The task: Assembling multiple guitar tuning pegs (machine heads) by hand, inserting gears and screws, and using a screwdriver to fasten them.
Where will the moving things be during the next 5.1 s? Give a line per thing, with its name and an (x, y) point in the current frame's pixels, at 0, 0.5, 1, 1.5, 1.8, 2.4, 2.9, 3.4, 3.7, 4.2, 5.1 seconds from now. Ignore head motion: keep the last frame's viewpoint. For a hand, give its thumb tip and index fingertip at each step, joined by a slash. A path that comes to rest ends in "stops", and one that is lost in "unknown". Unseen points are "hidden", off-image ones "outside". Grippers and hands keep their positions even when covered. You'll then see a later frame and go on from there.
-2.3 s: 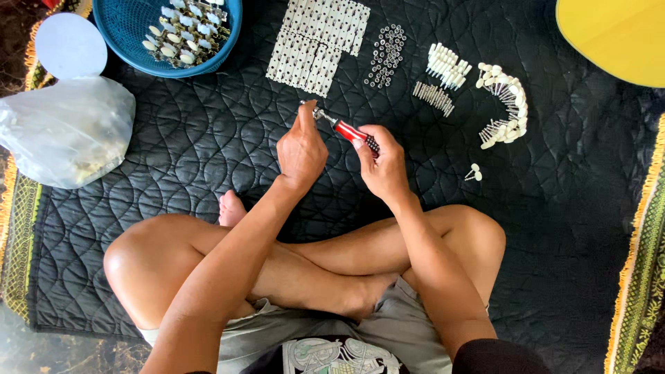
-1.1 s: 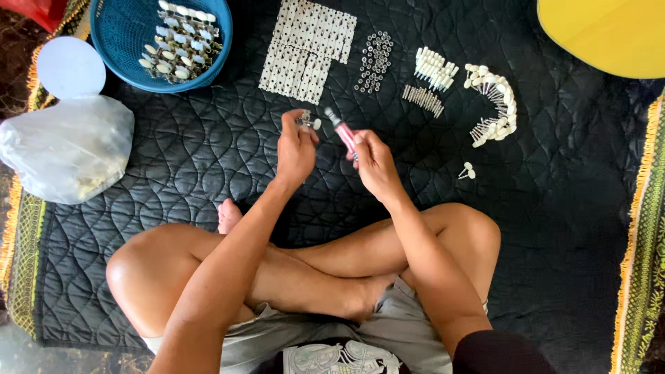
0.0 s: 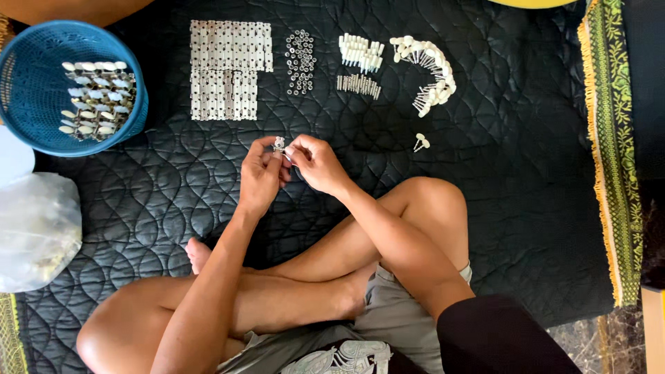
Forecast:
tuning key with white knob: (424, 144) (424, 144) (424, 144) (419, 149) (420, 153) (297, 143) (295, 148) (294, 153) (297, 154) (289, 155) (288, 150)
left hand: (275, 153)/(278, 140) (281, 153)/(292, 162) (276, 153)/(286, 152) (283, 160)/(285, 144) (280, 157)/(285, 143) (285, 155)/(292, 143) (287, 155)/(293, 142) (286, 157)/(291, 141) (290, 159)/(291, 141) (279, 149)/(286, 145) (277, 146)/(285, 144)
right hand: (286, 150)/(284, 155) (291, 145)/(289, 151) (417, 126)/(420, 122) (418, 149)/(426, 145) (424, 153)/(425, 150) (299, 146)/(294, 136) (294, 150)/(288, 144) (292, 152)/(284, 151) (299, 149)/(291, 149) (289, 160)/(285, 149) (298, 139)/(297, 142)

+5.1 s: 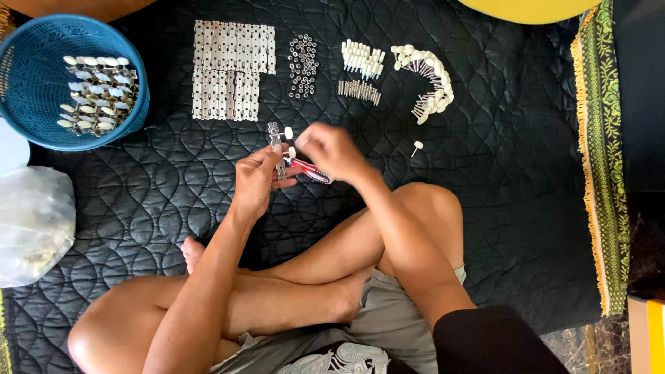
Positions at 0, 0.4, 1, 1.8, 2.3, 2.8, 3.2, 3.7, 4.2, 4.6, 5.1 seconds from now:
metal tuner plate assembly: (277, 151) (282, 145) (280, 148) (294, 155) (291, 150) (284, 142) (281, 141) (290, 143) stops
tuning key with white knob: (290, 153) (295, 149) (293, 151) (305, 158) (303, 152) (296, 144) (293, 143) hidden hidden hidden hidden
small metal string post: hidden hidden (372, 123) (287, 160) (283, 157) (276, 151) stops
small metal gear: hidden hidden hidden hidden hidden (319, 95) (315, 121) (289, 148) stops
left hand: (278, 148)/(286, 146) (293, 158)/(294, 143) (288, 160)/(291, 144) (302, 166)/(302, 152) (296, 159)/(298, 152) (287, 152)/(287, 142) (286, 151)/(284, 142) (288, 157)/(284, 149) (288, 157)/(282, 148) stops
right hand: (300, 142)/(299, 145) (380, 107)/(383, 90) (374, 124)/(374, 121) (301, 156)/(291, 148) (327, 100)/(325, 94) (321, 96)/(321, 93) (314, 120)/(313, 117) (291, 148)/(288, 146) stops

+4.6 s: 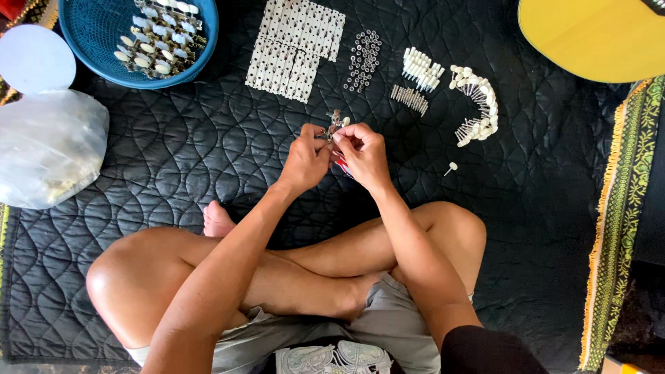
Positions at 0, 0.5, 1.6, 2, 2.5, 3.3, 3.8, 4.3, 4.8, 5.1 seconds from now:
screwdriver with stars-and-stripes handle: (342, 163) (342, 163) (342, 163) (342, 163) (342, 163) (342, 163) (369, 124) (352, 133) stops
metal tuner plate assembly: (332, 130) (332, 129) (330, 132) (330, 133) (330, 134) (327, 136) (317, 127) stops
tuning key with white knob: hidden hidden hidden hidden hidden (337, 140) (328, 129) stops
small metal gear: (332, 136) (332, 134) (331, 139) (330, 139) (330, 140) (327, 141) (318, 131) stops
left hand: (331, 146)/(326, 134) (330, 147)/(324, 132) (331, 147)/(328, 140) (332, 149)/(330, 140) (331, 148)/(328, 141) (331, 145)/(325, 139) (320, 136)/(315, 130) stops
right hand: (333, 139)/(334, 137) (333, 137)/(333, 136) (336, 136)/(335, 135) (335, 137)/(335, 136) (334, 137)/(334, 136) (358, 132)/(357, 131) (371, 137)/(373, 124) (357, 141)/(350, 127) stops

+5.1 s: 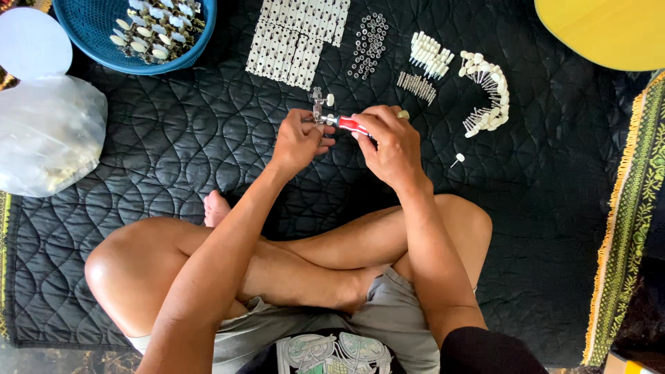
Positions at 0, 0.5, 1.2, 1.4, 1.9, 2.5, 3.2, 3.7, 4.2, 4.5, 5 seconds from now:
metal tuner plate assembly: (318, 114) (314, 106) (309, 104) stops
tuning key with white knob: (329, 119) (319, 110) (310, 103) stops
left hand: (320, 126)/(314, 116) (310, 121)/(302, 103) (302, 121)/(293, 98) stops
right hand: (357, 132)/(350, 119) (347, 130)/(354, 118) (354, 130)/(353, 123) (354, 133)/(361, 119) (364, 121)/(356, 121) (361, 121)/(357, 120) (363, 119)/(356, 119) (354, 130)/(363, 111) (355, 123)/(356, 116) (360, 117)/(358, 118) (351, 131)/(362, 112)

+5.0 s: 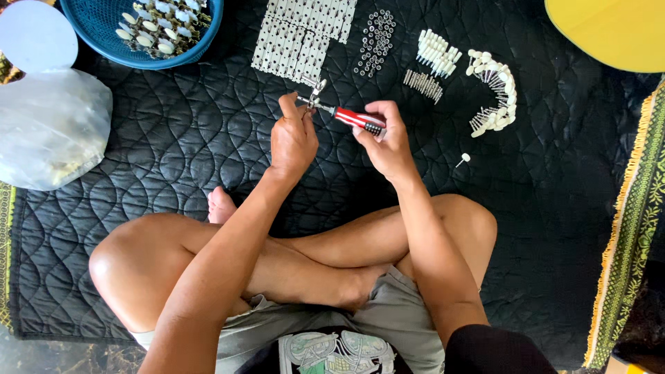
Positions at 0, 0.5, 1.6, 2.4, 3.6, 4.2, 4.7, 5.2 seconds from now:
right hand: (357, 128)/(369, 109) (363, 121)/(359, 118) (360, 120)/(358, 117) (362, 118)/(356, 119) (352, 127)/(357, 110) (359, 124)/(356, 117) (357, 125)/(354, 118) (350, 129)/(356, 113)

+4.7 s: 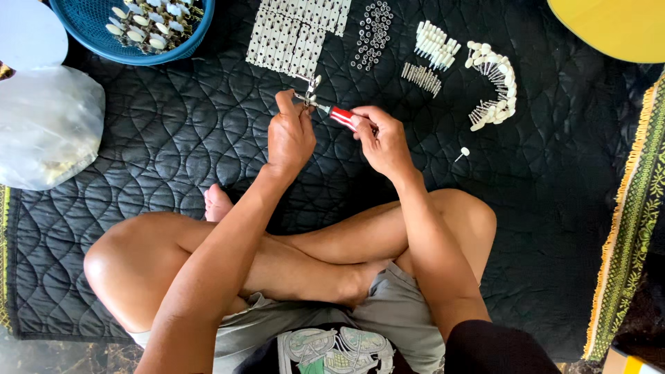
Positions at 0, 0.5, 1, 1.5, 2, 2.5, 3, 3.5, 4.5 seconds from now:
screwdriver with stars-and-stripes handle: (343, 117) (346, 118) (345, 117) (346, 118) (346, 119) (346, 121) (346, 120) (346, 120) (354, 140)
metal tuner plate assembly: (310, 97) (312, 98) (310, 97) (312, 98) (313, 99) (313, 99) (314, 98) (313, 100) (322, 107)
tuning key with white knob: (312, 99) (314, 101) (312, 99) (314, 101) (315, 102) (315, 102) (316, 102) (315, 103) (333, 110)
left hand: (306, 112)/(296, 94) (307, 113)/(297, 94) (306, 114)/(297, 94) (306, 115)/(296, 95) (307, 116)/(298, 95) (308, 116)/(298, 96) (308, 115)/(298, 94) (308, 117)/(299, 97) (324, 118)/(326, 102)
right hand: (354, 120)/(351, 113) (347, 123)/(353, 108) (347, 129)/(360, 102) (349, 121)/(353, 112) (347, 119)/(349, 111) (353, 117)/(348, 118) (346, 123)/(354, 112) (348, 129)/(352, 118) (356, 151)/(361, 138)

